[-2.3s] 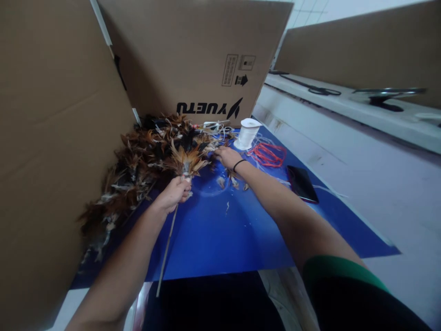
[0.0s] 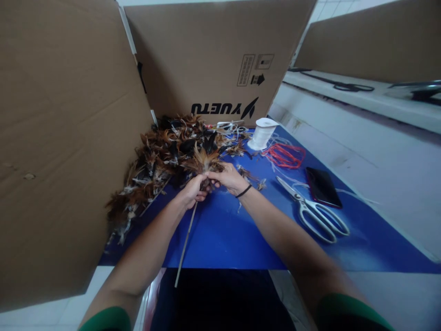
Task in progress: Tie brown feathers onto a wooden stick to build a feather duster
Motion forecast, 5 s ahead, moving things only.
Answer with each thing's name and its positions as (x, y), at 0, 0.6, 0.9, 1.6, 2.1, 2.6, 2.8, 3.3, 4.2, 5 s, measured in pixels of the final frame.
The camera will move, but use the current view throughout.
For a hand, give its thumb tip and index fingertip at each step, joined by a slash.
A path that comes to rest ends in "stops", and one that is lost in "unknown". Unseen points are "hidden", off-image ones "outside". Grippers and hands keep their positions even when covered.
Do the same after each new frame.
wooden stick with tied feathers: (205, 173) (204, 174) (200, 172) (202, 174) (205, 174) (205, 175) (205, 175) (207, 178) (207, 175) (211, 179)
left hand: (210, 175)/(215, 184) (207, 174)/(211, 180) (201, 172)/(200, 177) (204, 175)/(206, 178) (209, 179)/(208, 182) (210, 180)/(208, 181) (212, 177)/(209, 183) (213, 182)/(212, 184) (212, 177)/(211, 182) (218, 179)/(218, 184)
right hand: (203, 174)/(209, 173) (210, 167)/(213, 165) (219, 180)/(216, 176) (215, 175)/(209, 175) (212, 176)/(206, 178) (216, 172)/(209, 175) (214, 171)/(208, 175) (213, 172)/(210, 178) (214, 166)/(210, 158) (216, 178)/(221, 188)

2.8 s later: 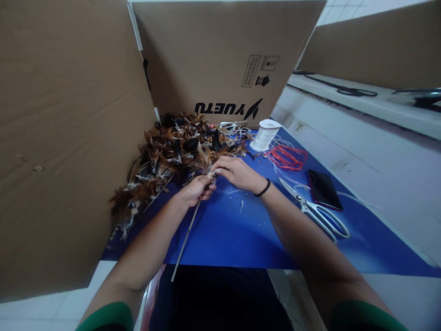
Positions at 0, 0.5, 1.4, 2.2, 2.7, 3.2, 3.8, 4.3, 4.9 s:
wooden stick with tied feathers: (209, 174) (211, 176) (210, 173) (215, 177) (226, 173) (241, 167) (246, 165) (244, 167) (235, 170)
left hand: (216, 176)/(212, 181) (216, 180)/(216, 182) (215, 175)/(214, 180) (222, 177)/(221, 183) (230, 180)/(225, 186) (231, 180)/(229, 181) (236, 182)/(233, 171) (245, 184)/(236, 183) (232, 184)/(226, 187)
right hand: (218, 170)/(212, 174) (217, 171)/(214, 177) (218, 165)/(215, 157) (220, 177)/(224, 186) (228, 180)/(236, 187) (242, 175)/(241, 178) (240, 170)/(237, 172) (237, 172)/(237, 181) (228, 175)/(231, 180)

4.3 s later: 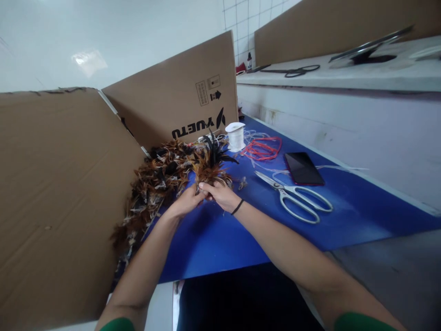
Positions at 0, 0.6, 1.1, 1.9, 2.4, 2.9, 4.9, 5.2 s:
wooden stick with tied feathers: (206, 177) (204, 181) (185, 187) (189, 189) (188, 193) (190, 193) (191, 190) (195, 191)
small brown feather: hidden hidden (222, 177) (218, 173) (193, 196) (194, 193) hidden hidden
left hand: (210, 192)/(207, 193) (206, 194)/(201, 199) (192, 190)/(186, 195) (194, 194)/(188, 198) (198, 197)/(193, 201) (199, 199)/(193, 203) (197, 194)/(196, 204) (202, 200)/(198, 205)
right hand: (199, 184)/(204, 191) (197, 189)/(203, 191) (219, 176)/(216, 174) (221, 175)/(222, 175) (192, 193)/(189, 195) (193, 191)/(192, 194) unknown

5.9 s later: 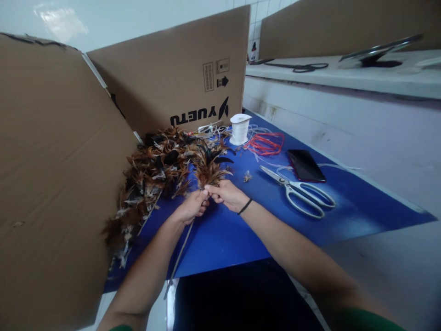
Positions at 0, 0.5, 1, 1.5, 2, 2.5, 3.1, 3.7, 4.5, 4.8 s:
wooden stick with tied feathers: (206, 184) (210, 183) (208, 182) (210, 184) (204, 178) (199, 179) (197, 180) (196, 180) (199, 181) (201, 182)
piece of white string: hidden hidden hidden hidden hidden hidden (257, 153) (257, 132) (209, 188) (210, 192)
left hand: (210, 189)/(212, 198) (216, 187)/(215, 195) (213, 185)/(211, 193) (215, 188)/(211, 196) (211, 182)/(206, 191) (206, 182)/(197, 193) (202, 182)/(196, 194) (202, 181)/(196, 192) (205, 182)/(198, 193) (206, 182)/(199, 194)
right hand: (202, 188)/(211, 191) (207, 185)/(215, 188) (212, 188)/(214, 184) (209, 187)/(214, 186) (212, 182)/(212, 176) (236, 176)/(231, 171) (256, 154)/(257, 156) (261, 129)/(257, 126) (213, 188)/(213, 192) (213, 194)/(213, 196)

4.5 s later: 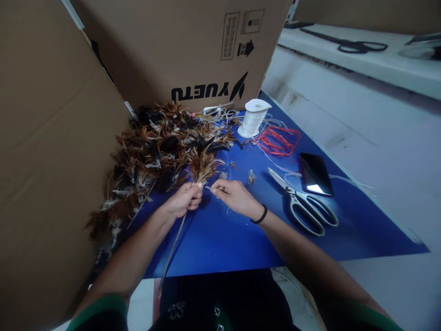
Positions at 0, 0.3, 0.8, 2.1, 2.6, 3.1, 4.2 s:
wooden stick with tied feathers: (199, 180) (202, 182) (203, 185) (209, 194) (228, 223) (210, 194) (213, 184)
piece of white string: (209, 188) (209, 191) (207, 193) (208, 193) (223, 222) (206, 200) (216, 189)
left hand: (206, 183)/(196, 193) (207, 184)/(197, 195) (209, 185)/(202, 196) (216, 198)/(211, 206) (230, 235)/(226, 237) (210, 202)/(198, 217) (217, 187)/(209, 191)
right hand: (214, 190)/(213, 194) (212, 194)/(212, 196) (214, 194)/(207, 196) (212, 188)/(212, 192) (220, 214)/(215, 214) (212, 189)/(218, 188) (217, 190)/(226, 181)

